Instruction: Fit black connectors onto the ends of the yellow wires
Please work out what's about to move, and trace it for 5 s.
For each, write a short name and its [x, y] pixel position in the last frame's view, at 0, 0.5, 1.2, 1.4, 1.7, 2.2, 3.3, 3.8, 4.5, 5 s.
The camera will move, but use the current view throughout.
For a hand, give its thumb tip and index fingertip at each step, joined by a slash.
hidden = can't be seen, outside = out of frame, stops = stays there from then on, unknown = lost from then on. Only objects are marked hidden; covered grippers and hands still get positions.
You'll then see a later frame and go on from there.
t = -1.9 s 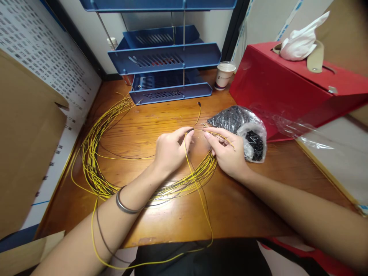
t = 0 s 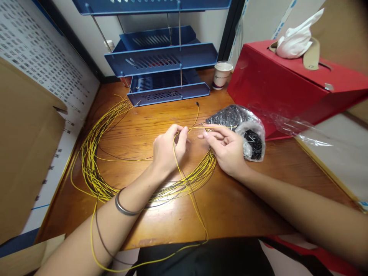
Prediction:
left hand: [188, 129]/[187, 137] [191, 132]/[191, 137] [189, 130]/[188, 135] [193, 132]/[192, 134] stops
right hand: [202, 134]/[203, 128] [204, 131]/[203, 127] [207, 128]/[202, 126] [204, 131]/[202, 128] [203, 131]/[204, 132] [204, 133]/[202, 134] [208, 127]/[200, 131] [209, 128]/[201, 135] [205, 131]/[203, 135] [211, 125]/[198, 138]

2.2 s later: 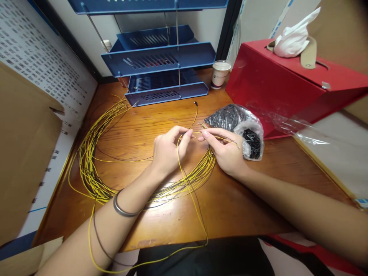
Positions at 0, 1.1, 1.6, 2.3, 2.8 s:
right hand: [202, 133]/[200, 134] [207, 127]/[198, 130] [208, 128]/[199, 135] [203, 131]/[201, 135] [209, 125]/[197, 138]

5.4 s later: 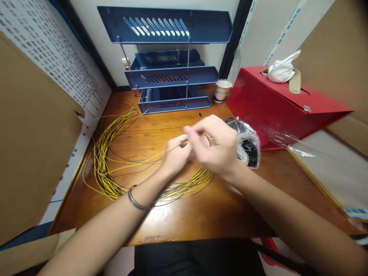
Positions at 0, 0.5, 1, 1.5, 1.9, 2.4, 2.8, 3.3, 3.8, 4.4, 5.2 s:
yellow and brown wire pair: [144, 162] [147, 169] [153, 170] [156, 175] [158, 175] [156, 176] [157, 178] [156, 181] [156, 178] [157, 184] [157, 188]
left hand: [198, 136]/[200, 143] [192, 135]/[191, 142] [201, 147]/[200, 146] [199, 147]/[200, 144] [199, 147]/[199, 145] [198, 146]/[199, 143] [199, 147]/[199, 144] [200, 147]/[199, 144] [199, 147]/[199, 144] [199, 146]/[198, 144] [197, 145]/[197, 142]
right hand: [185, 134]/[185, 144] [195, 146]/[194, 144] [206, 139]/[207, 143] [204, 143]/[204, 147] [202, 144]/[202, 146] [202, 144]/[202, 143] [205, 143]/[204, 144] [204, 144]/[204, 145] stops

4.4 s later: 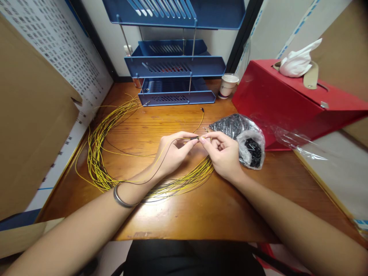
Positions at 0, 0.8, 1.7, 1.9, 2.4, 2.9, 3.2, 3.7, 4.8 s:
yellow and brown wire pair: [151, 178] [151, 182] [151, 183] [151, 184] [151, 185] [139, 160] [138, 155] [143, 157] [148, 156]

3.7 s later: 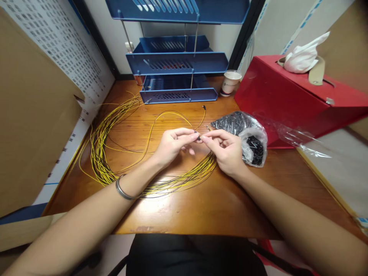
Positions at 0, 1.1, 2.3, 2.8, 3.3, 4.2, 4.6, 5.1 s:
yellow and brown wire pair: [145, 153] [150, 152] stops

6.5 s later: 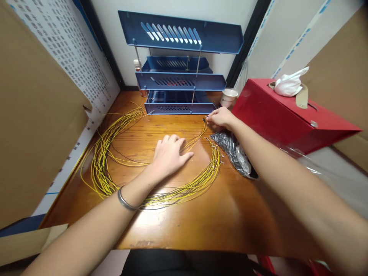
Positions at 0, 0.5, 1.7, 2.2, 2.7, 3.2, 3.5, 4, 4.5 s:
left hand: [192, 153]/[184, 143] [187, 150]/[187, 146] [190, 151]/[194, 149] [194, 151]/[195, 152] [198, 159]/[199, 161] [202, 165]/[204, 164] [199, 158]/[201, 154] [205, 172]/[209, 161] [205, 168]/[208, 151]
right hand: [207, 120]/[207, 121] [203, 122]/[205, 118] [214, 154]/[212, 151] [212, 157]/[215, 160] [216, 154]/[217, 158] [216, 152]/[216, 155] [214, 152]/[215, 156] [220, 154]/[222, 158] [216, 151]/[217, 155]

